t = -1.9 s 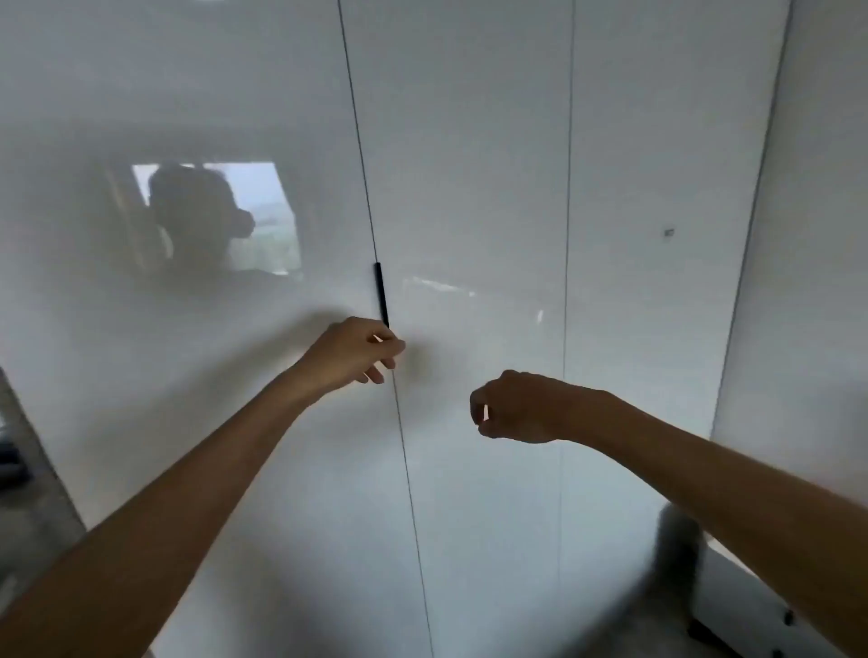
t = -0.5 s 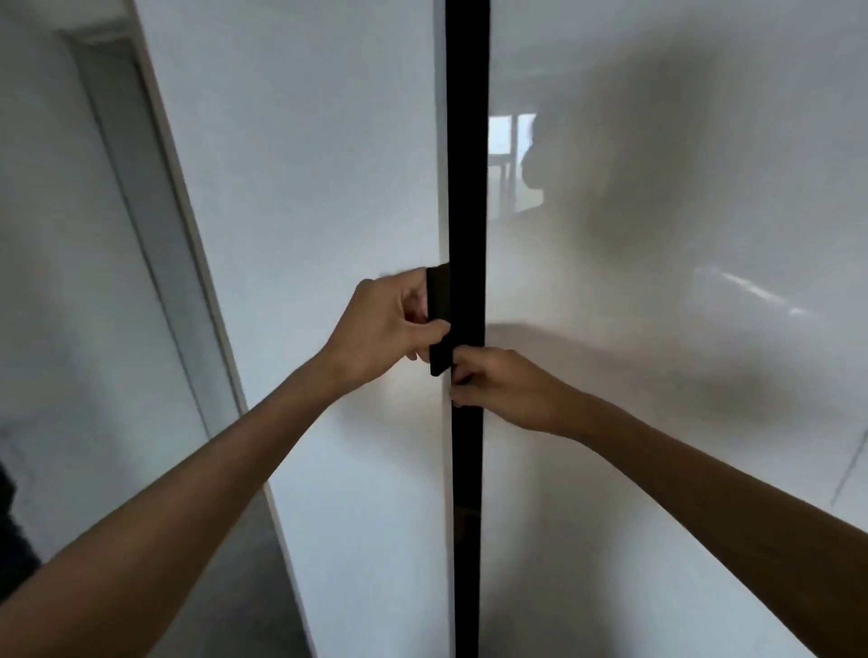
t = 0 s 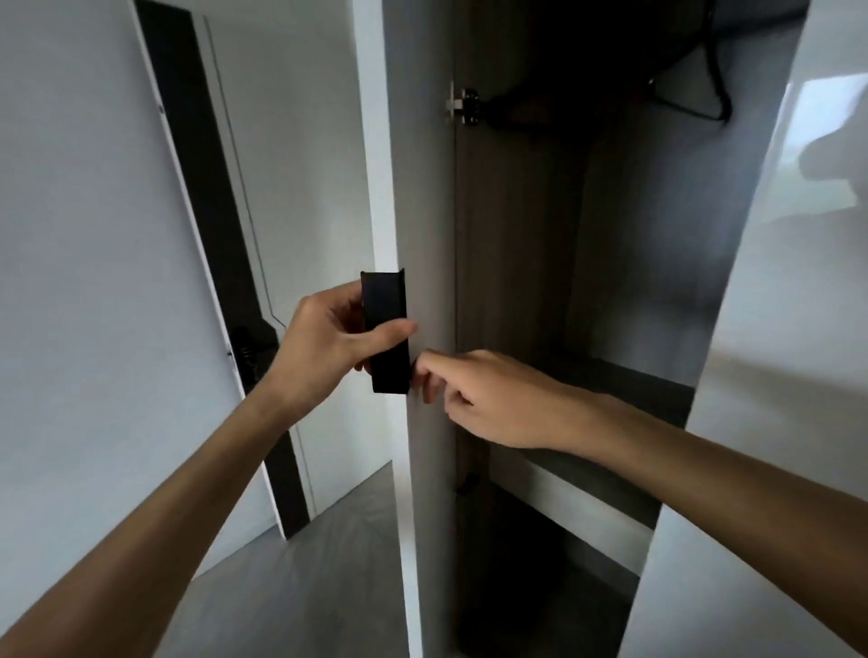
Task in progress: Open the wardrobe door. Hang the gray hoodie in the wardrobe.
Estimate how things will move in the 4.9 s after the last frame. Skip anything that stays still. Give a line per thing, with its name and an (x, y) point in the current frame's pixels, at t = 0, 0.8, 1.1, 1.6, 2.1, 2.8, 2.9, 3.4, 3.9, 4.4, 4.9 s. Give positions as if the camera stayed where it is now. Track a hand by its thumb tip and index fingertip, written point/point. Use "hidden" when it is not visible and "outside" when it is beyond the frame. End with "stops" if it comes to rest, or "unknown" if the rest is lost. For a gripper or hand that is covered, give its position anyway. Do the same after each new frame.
white wardrobe door with black handle: (418, 326) (349, 312) (355, 298) (355, 298) (355, 298) (355, 298) (355, 298) hidden hidden hidden hidden
plain white wardrobe door: (780, 366) (780, 366) (780, 366) (780, 366) outside outside outside outside hidden hidden hidden
left hand: (406, 328)/(399, 308) (198, 290)/(183, 261) (362, 286)/(360, 264) (726, 289)/(702, 257) (771, 257)/(776, 233) (823, 312)/(809, 293) (856, 326)/(831, 303) outside unknown
right hand: (432, 396)/(404, 391) (319, 388)/(321, 372) (465, 376)/(468, 369) (747, 377)/(749, 339) (715, 359)/(752, 342) (701, 414)/(816, 427) (722, 426)/(834, 444) outside unknown

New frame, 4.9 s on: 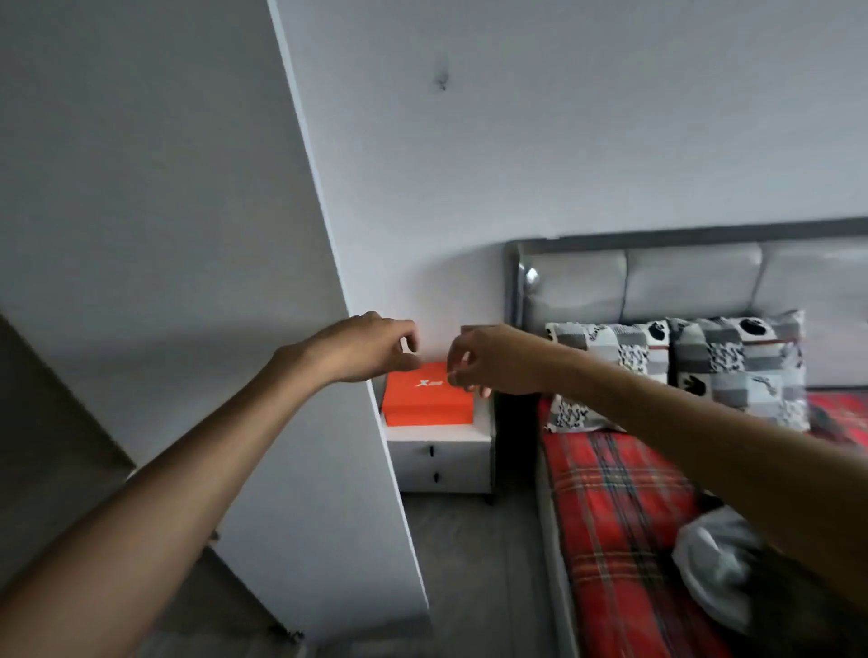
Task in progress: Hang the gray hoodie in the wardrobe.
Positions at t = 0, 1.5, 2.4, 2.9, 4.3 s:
left hand: (423, 365)/(416, 357) outside outside outside outside
right hand: (448, 377)/(449, 376) outside outside outside outside

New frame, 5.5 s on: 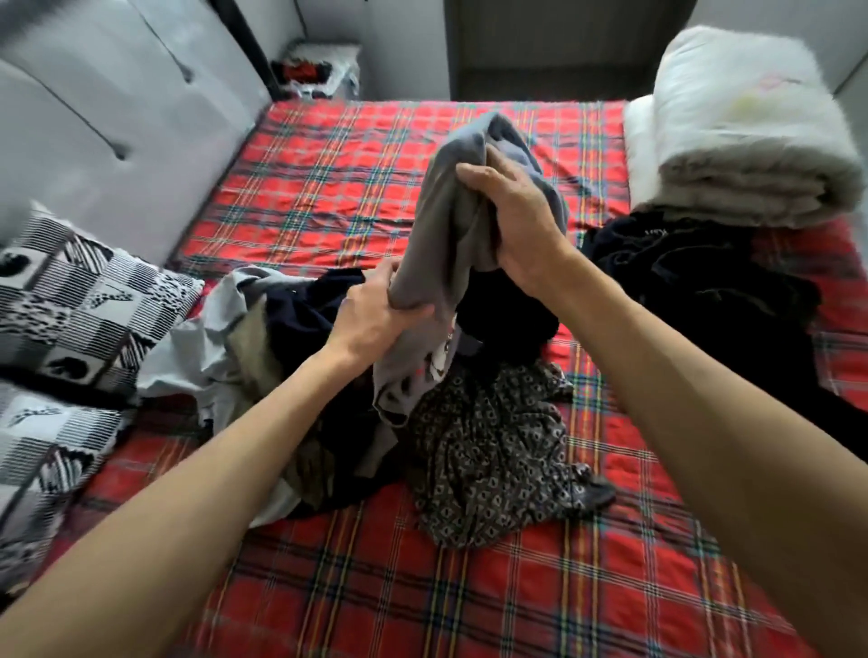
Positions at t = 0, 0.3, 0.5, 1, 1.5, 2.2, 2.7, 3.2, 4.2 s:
gray sweatshirt with lion print: (448, 251) (418, 321) (403, 286) (338, 312) (44, 344) hidden hidden hidden hidden
left hand: (425, 304)/(404, 280) (373, 244)/(380, 251) (345, 112)/(357, 101) outside unknown
right hand: (462, 182)/(453, 170) (479, 255)/(479, 254) (496, 170)/(481, 166) (483, 258)/(490, 286) (153, 207)/outside unknown

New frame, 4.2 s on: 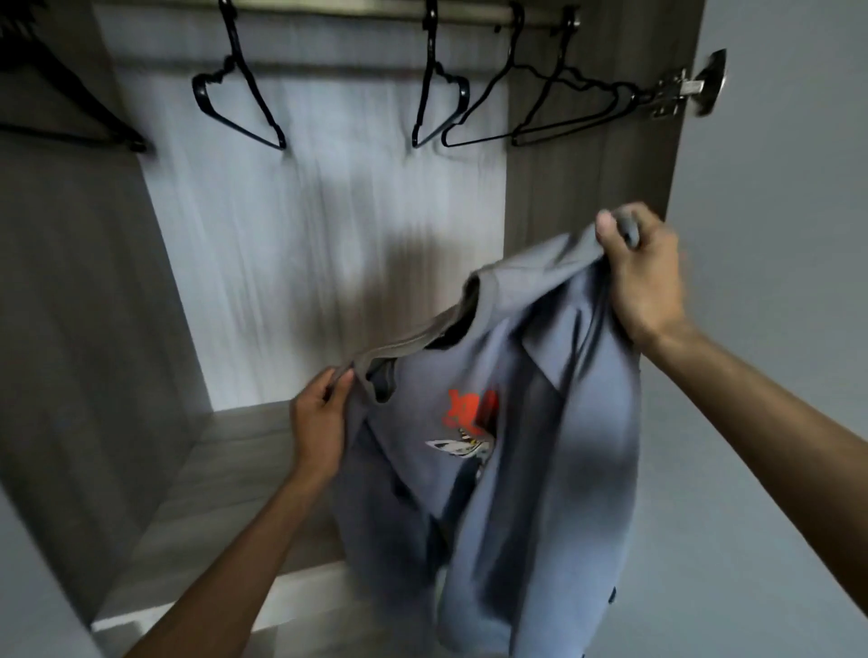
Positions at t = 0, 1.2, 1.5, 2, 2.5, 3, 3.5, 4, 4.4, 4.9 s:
gray sweatshirt with lion print: (495, 441) (436, 467) (472, 448) (468, 398) (395, 430) (430, 367) stops
black clothes hanger: (509, 102) (509, 102) (509, 102) (509, 102) (509, 102) (509, 102) (509, 102) (509, 102) (513, 97) (468, 97)
left hand: (351, 366)/(348, 392) (259, 316)/(268, 319) (247, 320)/(226, 338) (250, 247)/(223, 287) (332, 404)/(319, 398) (398, 380)/(389, 373) (475, 244)/(471, 244) (501, 193)/(497, 197) (495, 193)/(491, 197) (478, 195)/(473, 199)
right hand: (601, 225)/(605, 252) (473, 344)/(472, 349) (520, 260)/(521, 265) (507, 269)/(519, 272) (449, 409)/(461, 403) (454, 376)/(455, 372) (532, 213)/(530, 217) (583, 101)/(604, 104) (555, 89)/(553, 98) (531, 41)/(534, 70)

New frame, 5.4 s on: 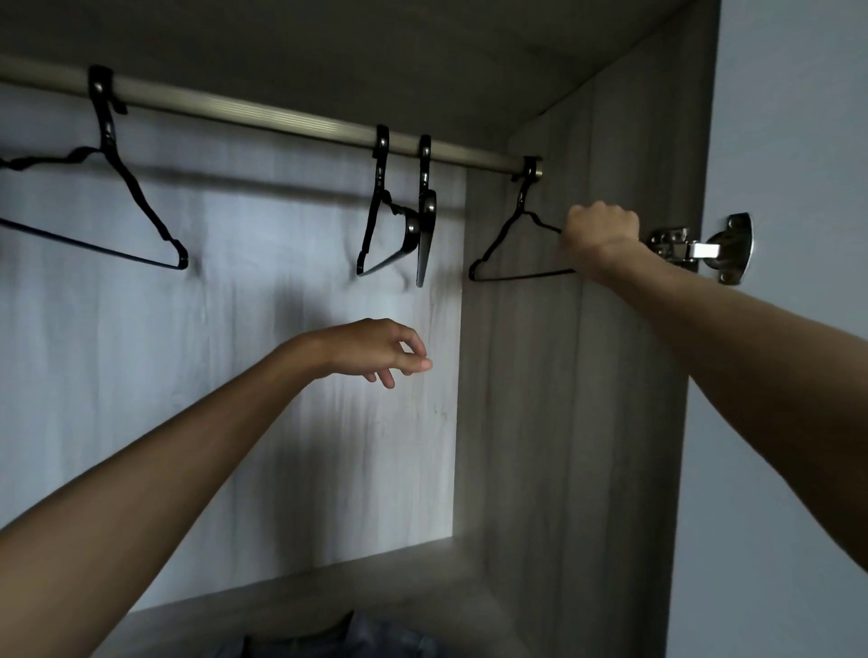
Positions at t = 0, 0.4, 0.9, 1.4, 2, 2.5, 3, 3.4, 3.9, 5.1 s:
gray sweatshirt with lion print: (346, 640) (346, 640) (346, 640) (346, 640) (346, 640) outside outside outside outside outside
thin black wire hanger: (532, 244) (531, 220) (425, 512) (282, 637) (382, 617) (397, 612) (376, 610) (372, 612) (356, 600) (237, 596)
left hand: (434, 363)/(427, 363) (413, 407)/(405, 410) (398, 513)/(395, 508) (235, 619)/(226, 621) (232, 618)/(225, 621) (239, 636)/(224, 648) (240, 642)/(235, 645) (251, 650)/(239, 651) (236, 622)/(227, 635) (237, 580)/(232, 588)
right hand: (581, 229)/(579, 223) (589, 233)/(593, 230) (495, 544)/(489, 557) (390, 640)/(379, 657) (367, 547)/(380, 572) (379, 550)/(392, 573) (361, 551)/(373, 577) (358, 554)/(369, 578) (340, 551)/(354, 572) (353, 582)/(350, 580)

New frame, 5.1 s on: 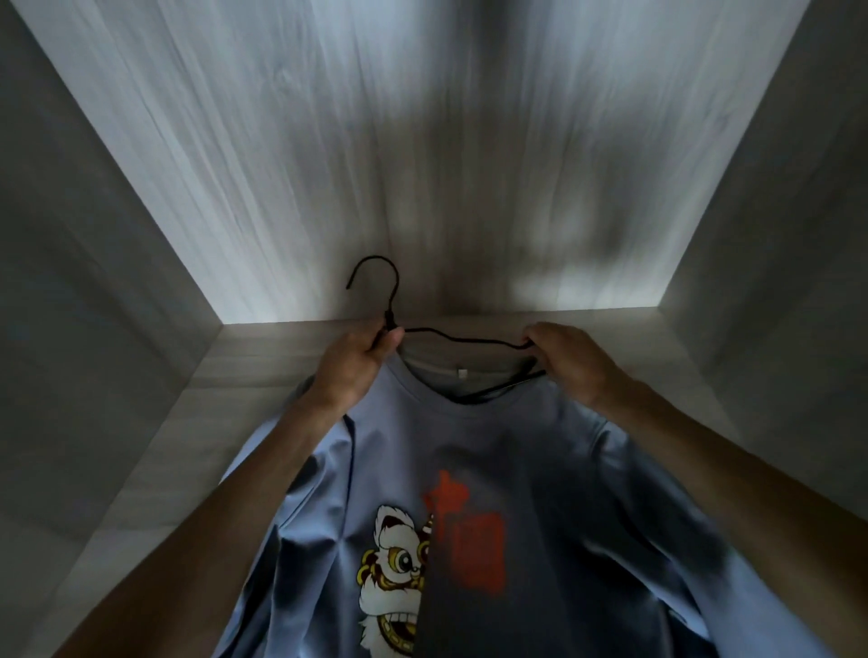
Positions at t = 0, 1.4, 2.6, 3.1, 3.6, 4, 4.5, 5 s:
gray sweatshirt with lion print: (454, 522) (443, 534) (445, 525) (442, 524) (443, 520) (443, 526) outside hidden
thin black wire hanger: (400, 339) (407, 343) (482, 347) (480, 336) (466, 327) (461, 314) (471, 335) hidden
left hand: (395, 331)/(392, 334) (421, 341)/(408, 354) (341, 361)/(329, 363) (367, 379)/(369, 361) (354, 350)/(338, 351) (352, 344)/(332, 344) (239, 409)/(235, 377) unknown
right hand: (531, 353)/(526, 347) (456, 384)/(456, 374) (482, 344)/(495, 363) (474, 323)/(497, 351) (557, 363)/(559, 366) (576, 367)/(582, 355) (740, 456)/(719, 434) unknown

